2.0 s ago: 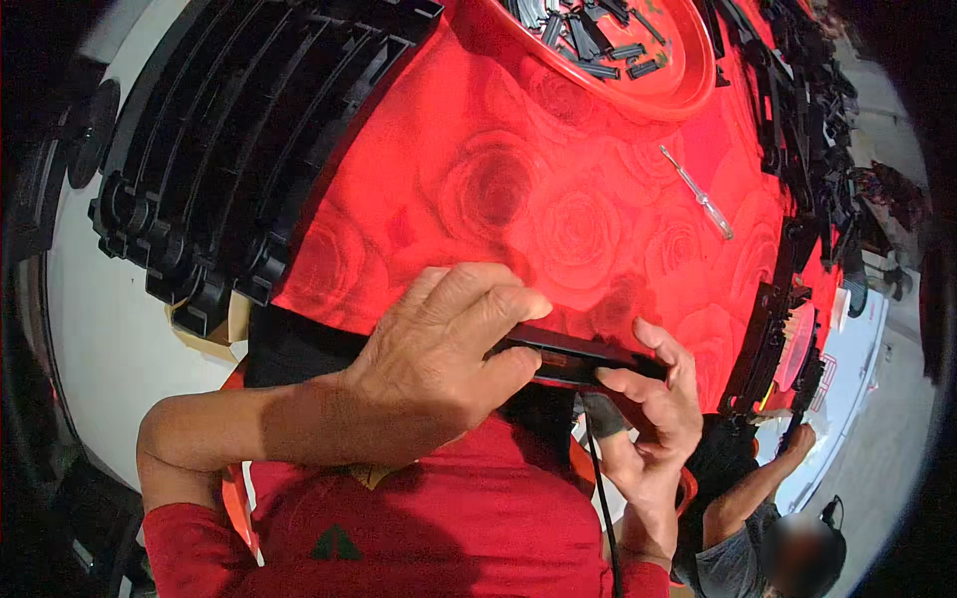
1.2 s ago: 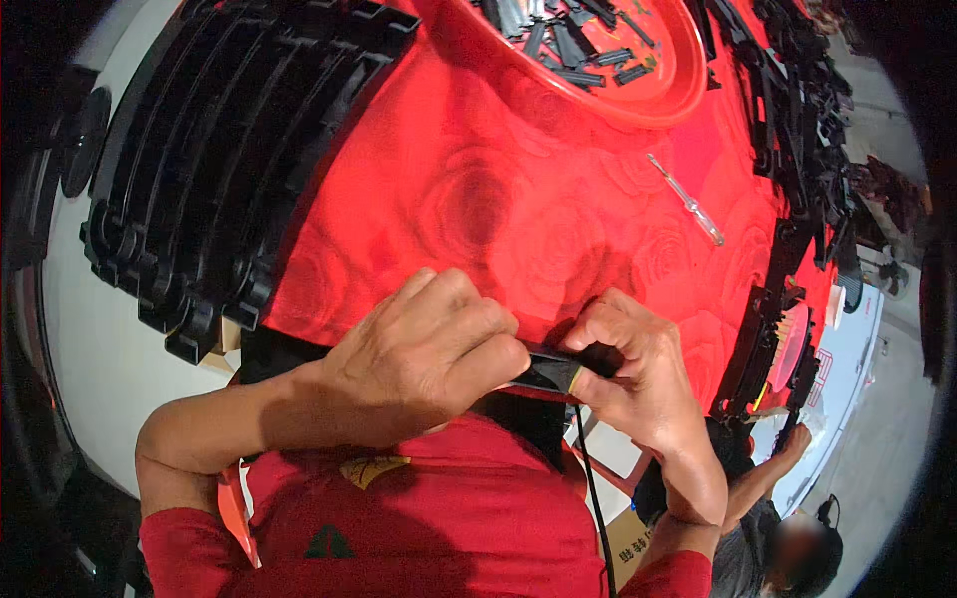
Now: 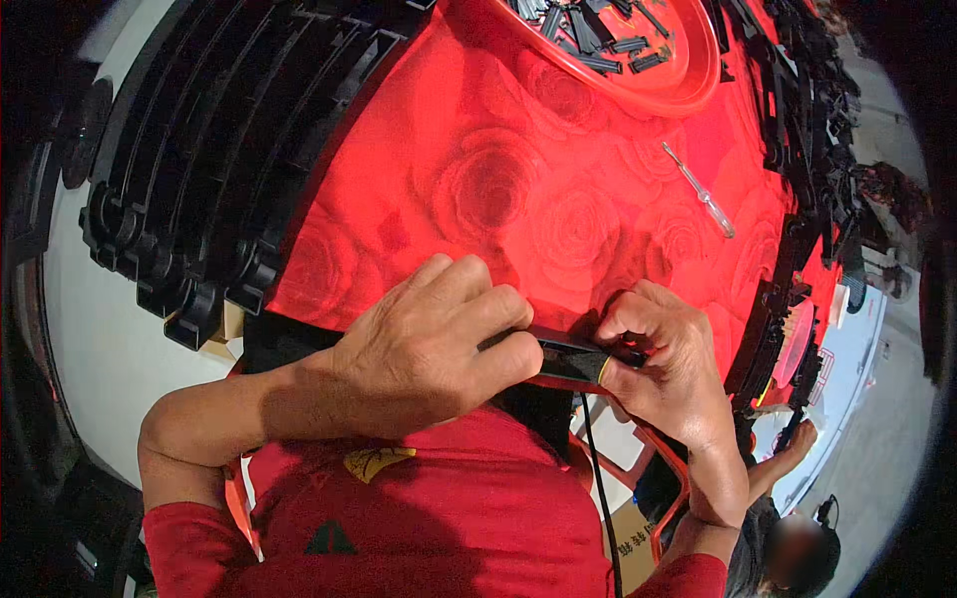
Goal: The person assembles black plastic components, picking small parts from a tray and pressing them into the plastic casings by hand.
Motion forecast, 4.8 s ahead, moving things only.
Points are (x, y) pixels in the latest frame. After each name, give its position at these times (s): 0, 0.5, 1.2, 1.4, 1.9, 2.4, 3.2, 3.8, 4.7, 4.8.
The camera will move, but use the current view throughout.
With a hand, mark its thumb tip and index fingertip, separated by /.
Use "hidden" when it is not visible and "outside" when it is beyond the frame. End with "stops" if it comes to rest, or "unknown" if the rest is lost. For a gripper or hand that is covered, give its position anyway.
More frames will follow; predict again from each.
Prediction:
long black plastic casing: (553, 357) (532, 340) (561, 355) (563, 352) (544, 357) (544, 357) (568, 369) (568, 369) (581, 366) (585, 364)
small black plastic insert: (652, 19) (652, 19) (646, 26) (649, 31) (620, 278) (584, 366) (592, 377) (595, 411) stops
left hand: (503, 365)/(513, 357) (507, 370)/(542, 361) (502, 375)/(540, 365) (504, 370)/(538, 354) (540, 296)/(539, 285) (531, 344)/(527, 338) (512, 400)/(519, 349) (522, 397)/(549, 354) (543, 375)/(557, 349) (546, 372)/(561, 348)
right hand: (603, 373)/(615, 344) (588, 358)/(586, 329) (669, 51)/(665, 35) (678, 57)/(676, 37) (635, 304)/(655, 276) (612, 344)/(629, 325) (608, 386)/(619, 377) (620, 414)/(628, 401) (630, 418)/(646, 387) (630, 416)/(648, 389)

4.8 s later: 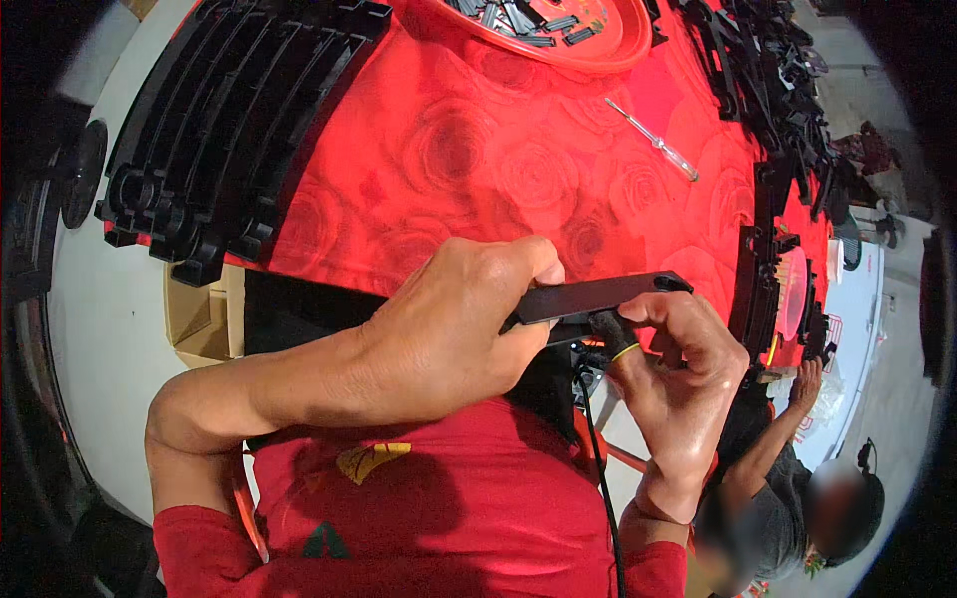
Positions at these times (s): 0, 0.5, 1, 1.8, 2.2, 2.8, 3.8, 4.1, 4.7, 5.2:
long black plastic casing: (568, 302) (566, 296) (553, 291) (553, 289) (556, 268) (499, 253) stops
small black plastic insert: (574, 330) (569, 322) hidden hidden (579, 303) (582, 287) (527, 192) (525, 190) (510, 184) (497, 149)
clear-handled screwdriver: (655, 141) (655, 141) (655, 141) (655, 141) (655, 141) (655, 141) (634, 173) (572, 229) (557, 219) (536, 245)
left hand: (532, 316)/(543, 291) (529, 311)/(533, 289) (518, 307)/(521, 281) (524, 301)/(527, 274) (525, 285)/(519, 250) (543, 295)/(559, 265) (519, 217)/(528, 224) (514, 223)/(522, 223) (506, 209)/(508, 195) (504, 174)/(525, 176)
right hand: (627, 354)/(637, 319) (626, 337)/(631, 310) (619, 320)/(622, 299) (619, 314)/(619, 292) (613, 323)/(623, 310) (606, 309)/(628, 297) (652, 224)/(655, 198) (590, 284)/(602, 257) (598, 302)/(599, 260) (586, 325)/(580, 279)

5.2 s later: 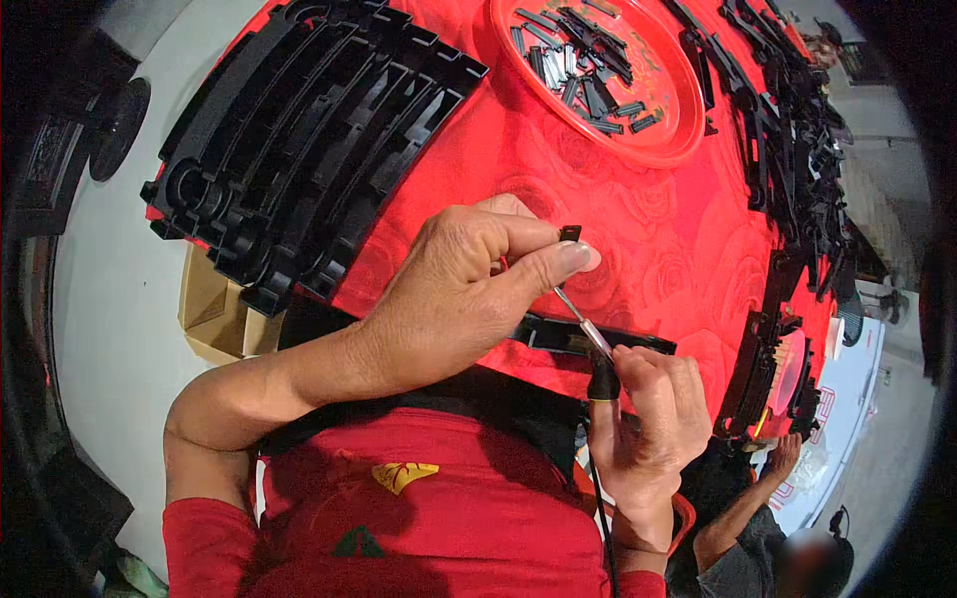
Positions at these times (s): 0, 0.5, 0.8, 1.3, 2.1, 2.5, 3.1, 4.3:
long black plastic casing: (547, 335) (547, 335) (547, 335) (547, 335) (547, 335) (547, 335) (547, 335) (620, 373)
small black plastic insert: (570, 236) (563, 218) (581, 277) (605, 330) (618, 355) (633, 339) (647, 343) (686, 347)
clear-handled screwdriver: (589, 329) (596, 334) (682, 261) (687, 277) stops
left hand: (574, 262)/(587, 263) (569, 247)/(584, 239) (587, 292)/(598, 247) (593, 342)/(613, 308) (608, 349)/(616, 317) (597, 383)/(631, 320) (600, 378)/(610, 352) (580, 365)/(585, 345)
right hand: (610, 395)/(615, 358) (608, 389)/(626, 357) (695, 298)/(700, 273) (585, 379)/(595, 346) (612, 377)/(607, 374) (633, 363)/(615, 361) (639, 366)/(635, 365) (715, 354)/(706, 348)

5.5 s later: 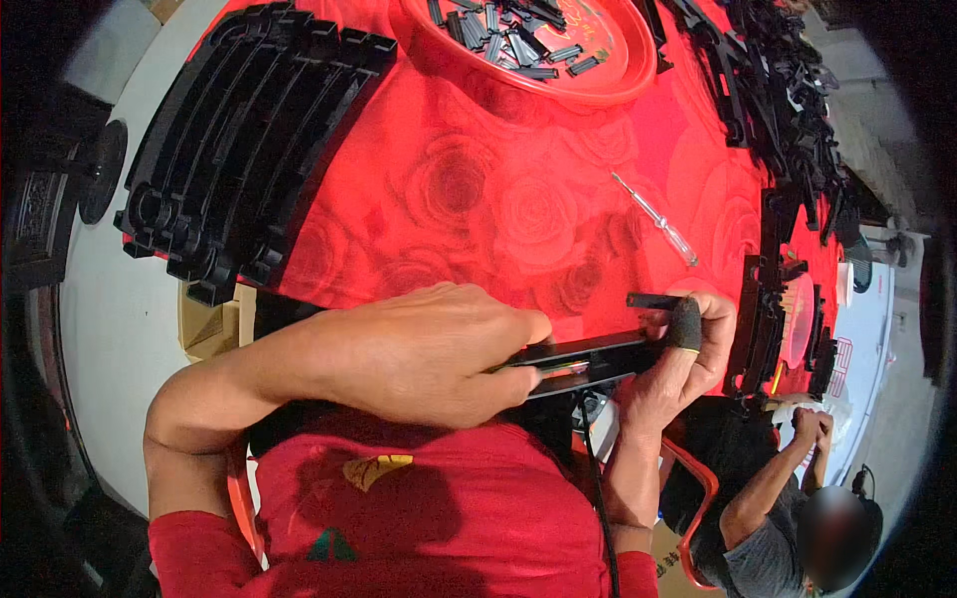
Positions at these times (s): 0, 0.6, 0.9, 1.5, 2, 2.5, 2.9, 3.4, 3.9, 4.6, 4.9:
long black plastic casing: (565, 365) (551, 313) (546, 311) (544, 307) (545, 304) stops
small black plastic insert: (655, 302) (582, 337) (574, 334) (558, 329) hidden hidden hidden hidden hidden hidden hidden
left hand: (521, 382)/(510, 360) (519, 344)/(548, 306) (518, 342)/(548, 305) (508, 332)/(538, 295) (512, 329)/(534, 292) (509, 326)/(531, 291) (506, 325)/(528, 293) (504, 325)/(523, 294) (505, 321)/(523, 291) stops
right hand: (679, 309)/(680, 309) (597, 351)/(616, 337) (592, 343)/(611, 329) (587, 336)/(608, 326) (585, 342)/(609, 324) (596, 340)/(619, 317) (600, 341)/(621, 324) (603, 338)/(621, 326) (606, 327)/(622, 322) (591, 333)/(611, 321) (602, 327)/(621, 318)

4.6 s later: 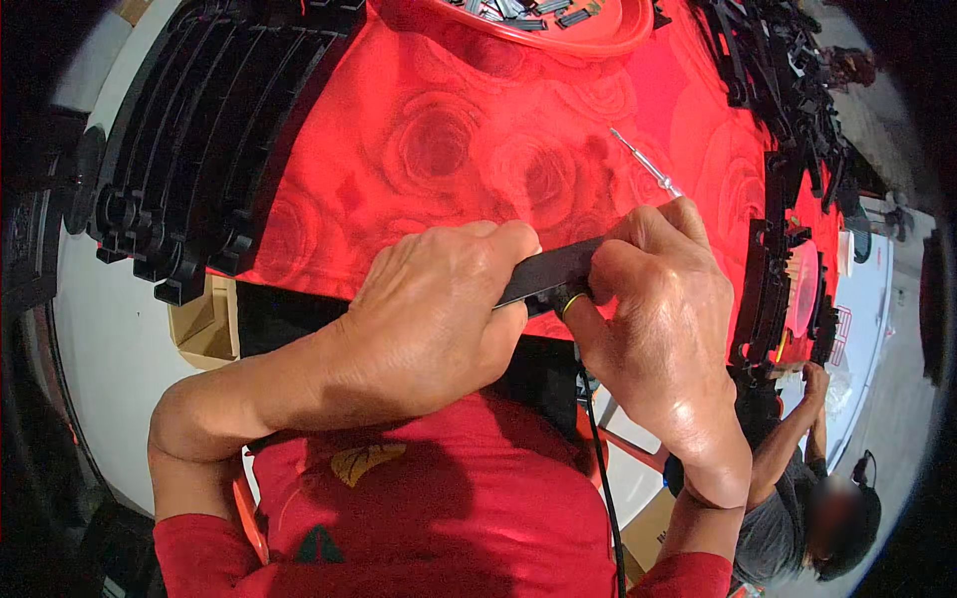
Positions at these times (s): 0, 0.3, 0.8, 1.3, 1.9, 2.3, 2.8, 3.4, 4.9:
long black plastic casing: (544, 272) (541, 271) (541, 271) (546, 269) (542, 264) (553, 264) (564, 254) (569, 252) (569, 264)
small black plastic insert: hidden hidden (550, 295) (550, 291) (539, 285) (542, 287) (559, 276) (558, 268) hidden
left hand: (492, 295)/(509, 267) (494, 292)/(509, 264) (491, 294)/(504, 265) (488, 300)/(501, 270) (481, 288)/(496, 245) (511, 295)/(521, 252) (526, 281)/(521, 253) (517, 276)/(522, 248) (527, 290)/(527, 252)
right hand: (589, 307)/(611, 294) (602, 299)/(623, 290) (594, 311)/(603, 285) (589, 295)/(599, 275) (584, 297)/(589, 273) (578, 307)/(582, 281) (594, 310)/(590, 276) (582, 304)/(587, 262) (611, 281)/(594, 246)

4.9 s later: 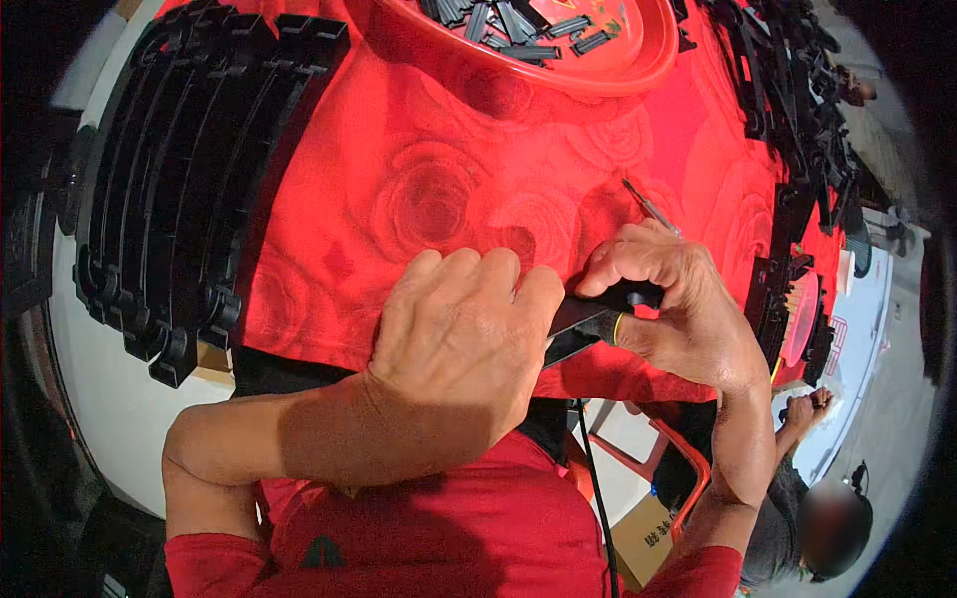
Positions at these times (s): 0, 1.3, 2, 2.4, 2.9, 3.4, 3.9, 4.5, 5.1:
long black plastic casing: (568, 318) (579, 374) (557, 312) (575, 320) (545, 313) stops
clear-handled screwdriver: (652, 211) (652, 211) (652, 211) (674, 209) (655, 329) (588, 323) (586, 321) (583, 321) (578, 327)
left hand: (524, 342)/(527, 309) (535, 390)/(533, 363) (502, 303)/(513, 277) (512, 324)/(522, 299) (500, 351)/(515, 331) (496, 355)/(519, 335) (494, 355)/(514, 339) (494, 348)/(519, 328) (493, 356)/(519, 340)
right hand: (610, 333)/(596, 299) (612, 397)/(609, 355) (606, 335)/(609, 296) (687, 240)/(686, 212) (633, 343)/(661, 317) (788, 340)/(694, 385) (781, 317)/(688, 375) (758, 298)/(684, 361) (742, 363)/(666, 401)

